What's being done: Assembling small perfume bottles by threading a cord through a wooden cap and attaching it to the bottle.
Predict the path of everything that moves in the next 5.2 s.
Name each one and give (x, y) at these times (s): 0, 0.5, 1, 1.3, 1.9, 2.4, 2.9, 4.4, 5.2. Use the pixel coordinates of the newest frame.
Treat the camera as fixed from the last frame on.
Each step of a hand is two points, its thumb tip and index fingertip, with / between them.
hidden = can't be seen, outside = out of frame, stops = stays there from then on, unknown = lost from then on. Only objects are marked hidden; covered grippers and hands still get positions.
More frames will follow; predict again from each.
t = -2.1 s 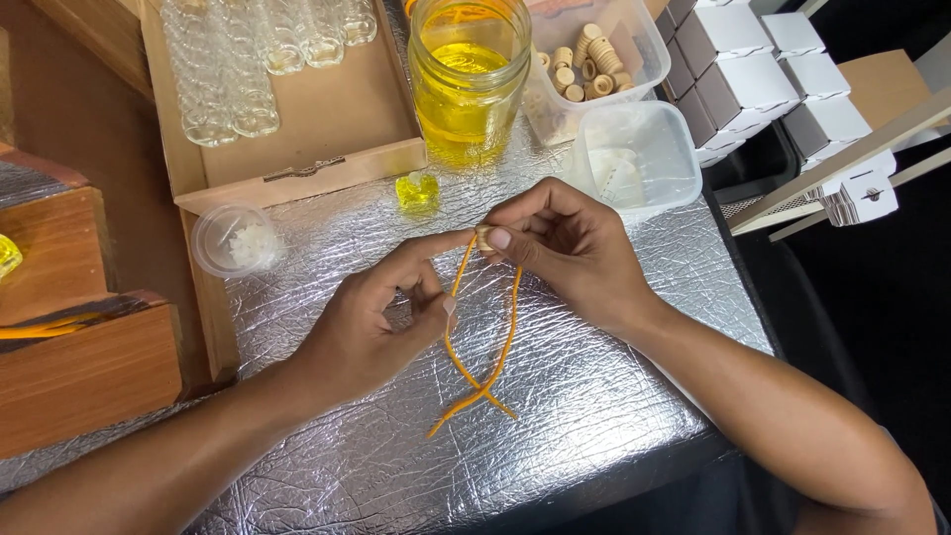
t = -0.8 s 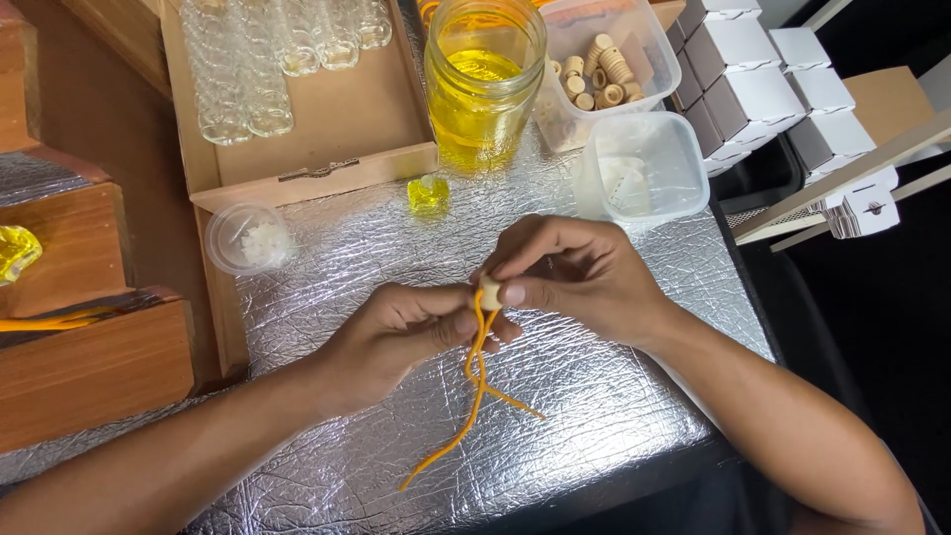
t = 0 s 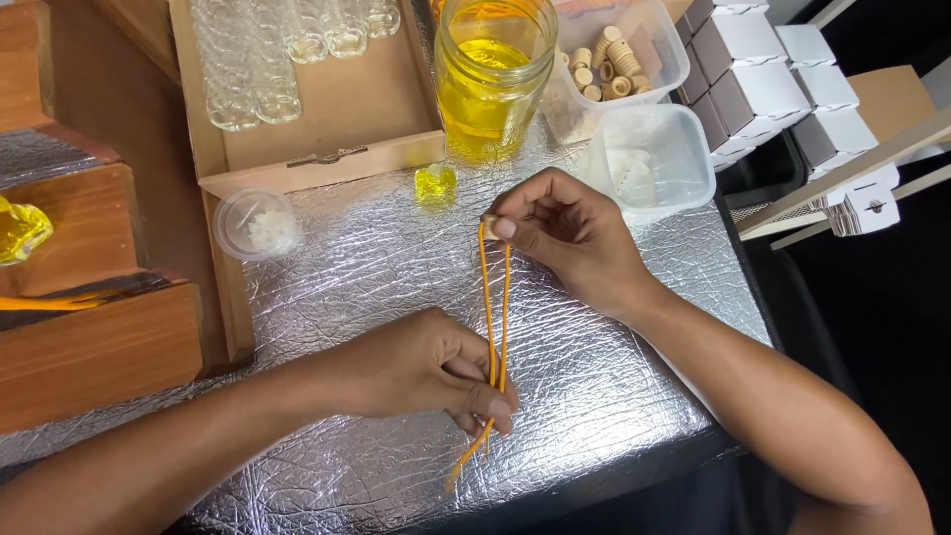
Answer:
wooden bottle cap: (490, 227) (500, 205) (501, 211) (501, 210) (495, 237) (489, 242) (492, 237) (498, 224) (497, 215)
orange cord: (505, 312) (511, 300) (512, 306) (510, 304) (519, 326) (521, 334) (523, 325) (512, 304) (508, 307)
left hand: (518, 418)/(505, 416) (522, 419)/(514, 413) (518, 428)/(511, 421) (519, 431)/(508, 426) (443, 268)/(458, 281) (464, 269)/(481, 236) (465, 274)/(481, 235) (511, 364)/(515, 392) (522, 419)/(519, 413)
right hand: (499, 226)/(498, 211) (507, 201)/(503, 192) (504, 203)/(499, 195) (501, 204)/(495, 194) (501, 232)/(489, 221) (499, 239)/(491, 225) (500, 236)/(493, 220) (509, 228)/(508, 213) (499, 211)/(498, 197)

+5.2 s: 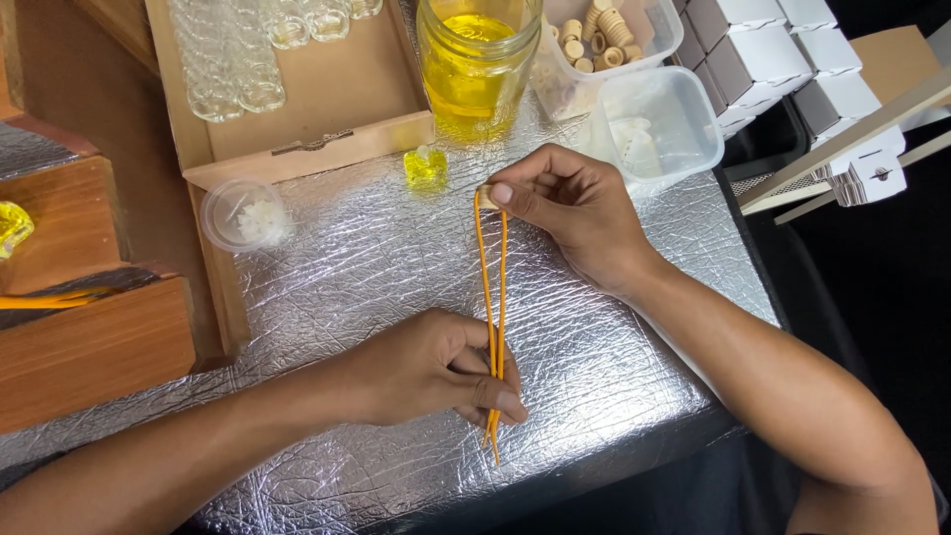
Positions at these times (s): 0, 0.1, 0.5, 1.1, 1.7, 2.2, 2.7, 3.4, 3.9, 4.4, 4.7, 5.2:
wooden bottle cap: (487, 196) (487, 196) (482, 229) (477, 232) (481, 222) (480, 263) (495, 201) (488, 202) (490, 202) (480, 228) stops
orange cord: (502, 290) (502, 289) (510, 317) (513, 315) (512, 309) (504, 340) (495, 291) (503, 296) (515, 298) (515, 319) stops
left hand: (520, 402)/(518, 397) (520, 400)/(517, 398) (438, 267)/(438, 319) (456, 251)/(466, 223) (454, 252)/(470, 218) (439, 248)/(490, 220) (489, 315)/(516, 312) (509, 412)/(515, 417) (509, 458)/(461, 501) (457, 255)/(468, 220) stops
right hand: (489, 192)/(488, 178) (489, 194)/(487, 180) (485, 223)/(478, 209) (486, 231)/(478, 214) (489, 224)/(484, 209) (482, 260)/(474, 242) (507, 204)/(506, 186) (497, 205)/(497, 191) (502, 205)/(499, 190) (478, 230)/(474, 207) stops

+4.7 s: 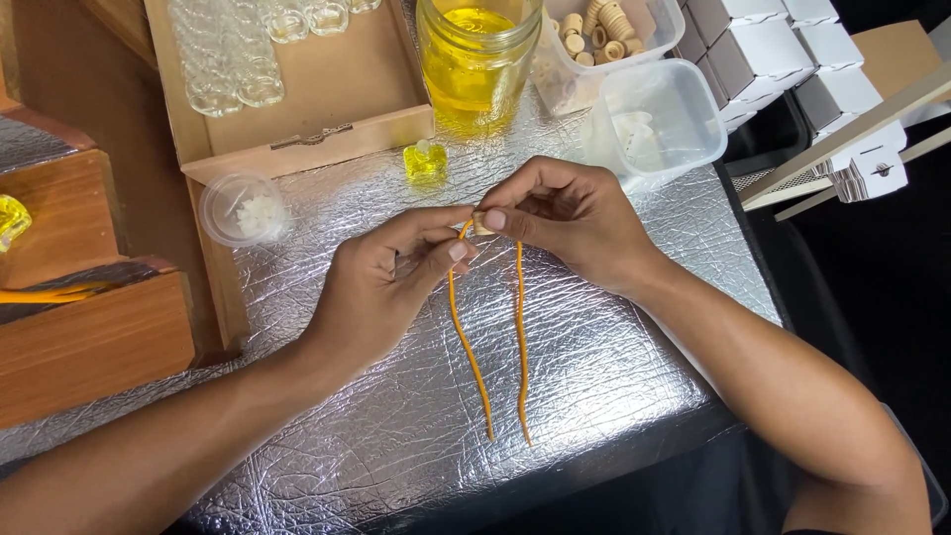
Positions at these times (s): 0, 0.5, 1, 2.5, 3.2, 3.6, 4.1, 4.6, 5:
wooden bottle cap: (481, 223) (482, 220) (482, 221) (491, 193) stops
orange cord: (520, 315) (519, 314) (514, 309) (511, 288) (507, 289) (508, 289) (519, 282) stops
left hand: (458, 251)/(474, 217) (454, 254)/(475, 215) (444, 245)/(463, 200) (514, 435)/(517, 428) (510, 449)/(512, 446) (513, 446)/(512, 448) (460, 248)/(439, 232) (450, 233)/(443, 176) (441, 229)/(437, 168)
right hand: (481, 224)/(478, 204) (481, 220)/(478, 201) (482, 221)/(475, 203) (500, 198)/(499, 180) (502, 193)/(500, 179) (507, 191)/(498, 176) (508, 191)/(504, 180) (503, 196)/(501, 186) (500, 195)/(501, 186)

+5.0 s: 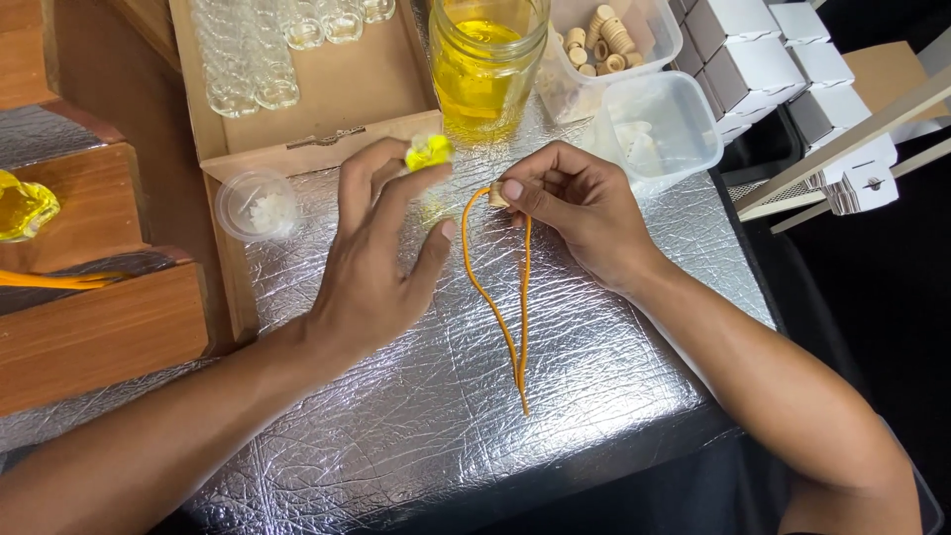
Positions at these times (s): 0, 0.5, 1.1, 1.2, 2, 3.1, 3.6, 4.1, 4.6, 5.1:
wooden bottle cap: (498, 195) (498, 193) (497, 200) (495, 206) (487, 213) (490, 217) (490, 220) stops
small yellow perfume bottle: (428, 153) (486, 229) (498, 246) (493, 249) (479, 245) (480, 249) stops
left hand: (450, 225)/(447, 168) (493, 296)/(493, 253) (497, 296)/(499, 267) (493, 294)/(493, 273) (483, 273)/(487, 239) (462, 256)/(490, 235) (480, 277)/(489, 233) (467, 258)/(503, 224) (461, 256)/(510, 246) (471, 269)/(502, 246)
right hand: (506, 195)/(507, 187) (507, 195)/(508, 186) (507, 205)/(508, 189) (506, 209)/(503, 191) (498, 224)/(498, 198) (500, 229)/(498, 201) (499, 233)/(504, 214) stops

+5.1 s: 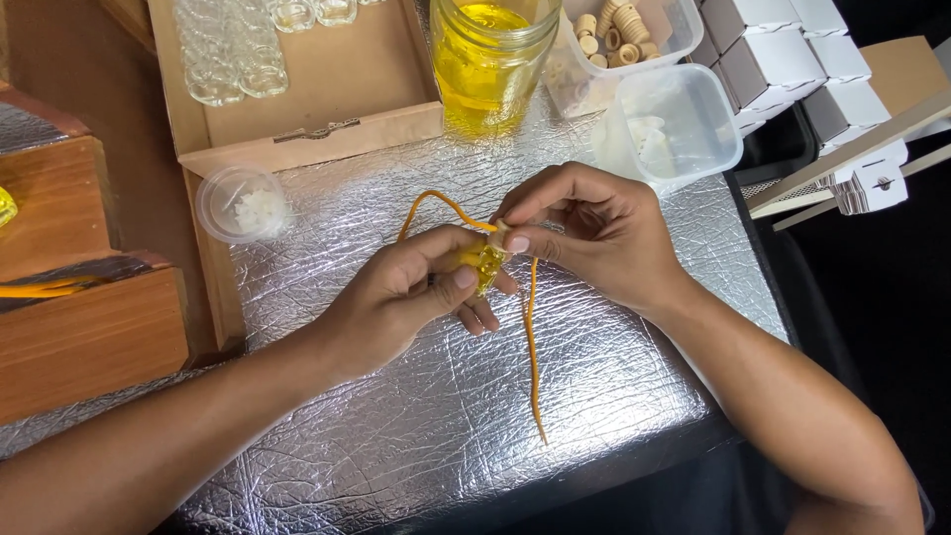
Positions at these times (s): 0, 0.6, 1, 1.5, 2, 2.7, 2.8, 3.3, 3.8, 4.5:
left hand: (476, 281)/(508, 255) (493, 301)/(478, 257) (458, 250)/(467, 245) (477, 275)/(513, 241) (488, 301)/(483, 246) (483, 285)/(505, 251) (480, 287)/(497, 259) (473, 271)/(490, 254) (469, 265)/(508, 246) (481, 281)/(476, 261)
right hand: (510, 247)/(510, 219) (496, 253)/(509, 229) (505, 246)/(500, 214) (507, 250)/(501, 214) (503, 257)/(499, 217) (510, 245)/(488, 210) (511, 250)/(494, 214) (508, 251)/(496, 225) (511, 251)/(496, 219) (505, 258)/(491, 230)

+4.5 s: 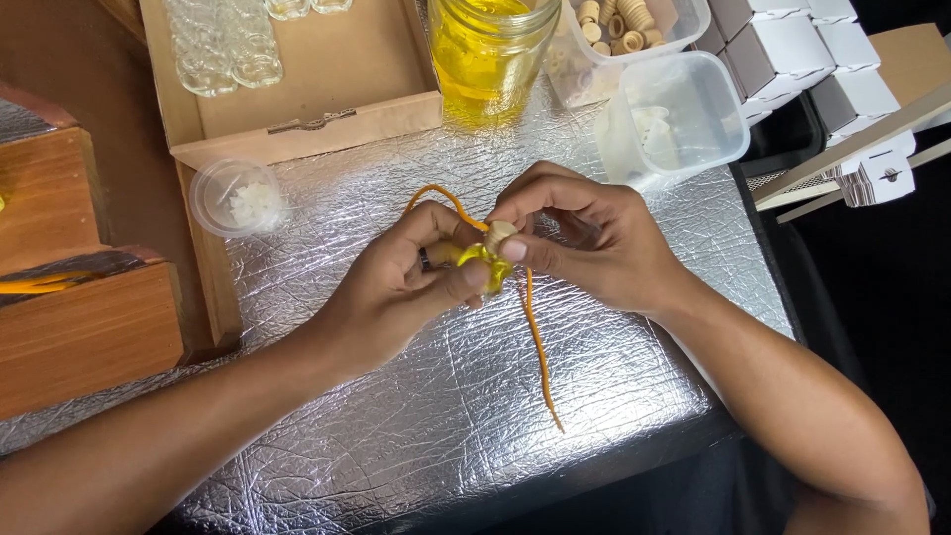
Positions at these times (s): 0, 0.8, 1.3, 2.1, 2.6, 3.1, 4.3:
small yellow perfume bottle: (484, 266) (487, 264) (473, 261) (481, 256) (478, 271) (485, 266) (479, 241)
left hand: (482, 275)/(477, 254) (478, 277)/(496, 255) (487, 285)/(465, 256) (484, 285)/(483, 250) (499, 311)/(460, 261) (487, 289)/(487, 273) (482, 272)/(487, 240)

